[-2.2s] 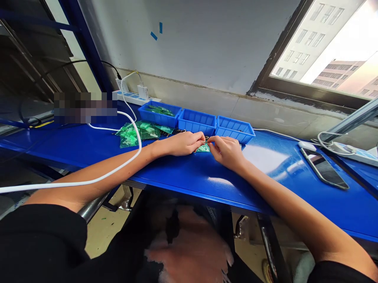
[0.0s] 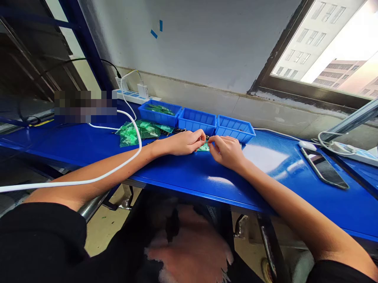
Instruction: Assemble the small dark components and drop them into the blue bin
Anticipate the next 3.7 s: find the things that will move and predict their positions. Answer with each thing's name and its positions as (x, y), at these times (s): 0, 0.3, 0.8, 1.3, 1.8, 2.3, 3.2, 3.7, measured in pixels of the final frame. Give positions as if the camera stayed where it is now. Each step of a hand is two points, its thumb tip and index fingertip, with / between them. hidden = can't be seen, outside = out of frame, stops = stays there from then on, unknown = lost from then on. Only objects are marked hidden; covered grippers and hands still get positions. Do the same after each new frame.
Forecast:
left hand: (203, 144)/(202, 144) (204, 143)/(202, 146) (203, 146)/(203, 145) (203, 144)/(202, 149) (203, 144)/(199, 152) stops
right hand: (210, 143)/(208, 144) (210, 143)/(207, 143) (209, 143)/(208, 145) (207, 143)/(209, 144) (206, 145)/(208, 147) (206, 145)/(209, 150) (206, 146)/(209, 152) (206, 147)/(207, 149)

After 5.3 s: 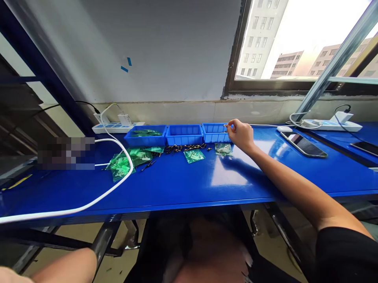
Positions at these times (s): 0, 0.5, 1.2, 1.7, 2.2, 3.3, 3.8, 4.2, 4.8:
small dark component assembly: (227, 126) (225, 128) (220, 132) (225, 131) stops
right hand: (227, 127)/(227, 127) (226, 129)/(225, 129) (223, 130)/(223, 135) (217, 136)/(217, 137) (208, 148)/(207, 149) (188, 149)/(186, 149) (190, 148)/(187, 150) (188, 147)/(184, 150) (191, 154)/(183, 150)

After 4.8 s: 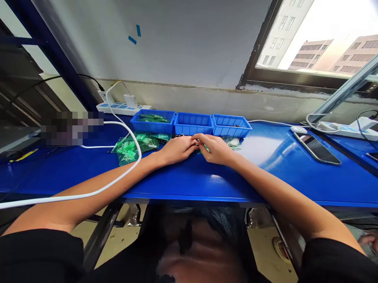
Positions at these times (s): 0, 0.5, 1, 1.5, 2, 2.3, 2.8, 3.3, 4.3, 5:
right hand: (200, 146)/(192, 141) (200, 146)/(189, 136) (199, 144)/(195, 141) (198, 144)/(195, 143) (197, 144)/(198, 147) (197, 145)/(200, 148) (199, 146)/(199, 149) (200, 144)/(199, 147) (202, 145)/(199, 149) (199, 148)/(196, 146)

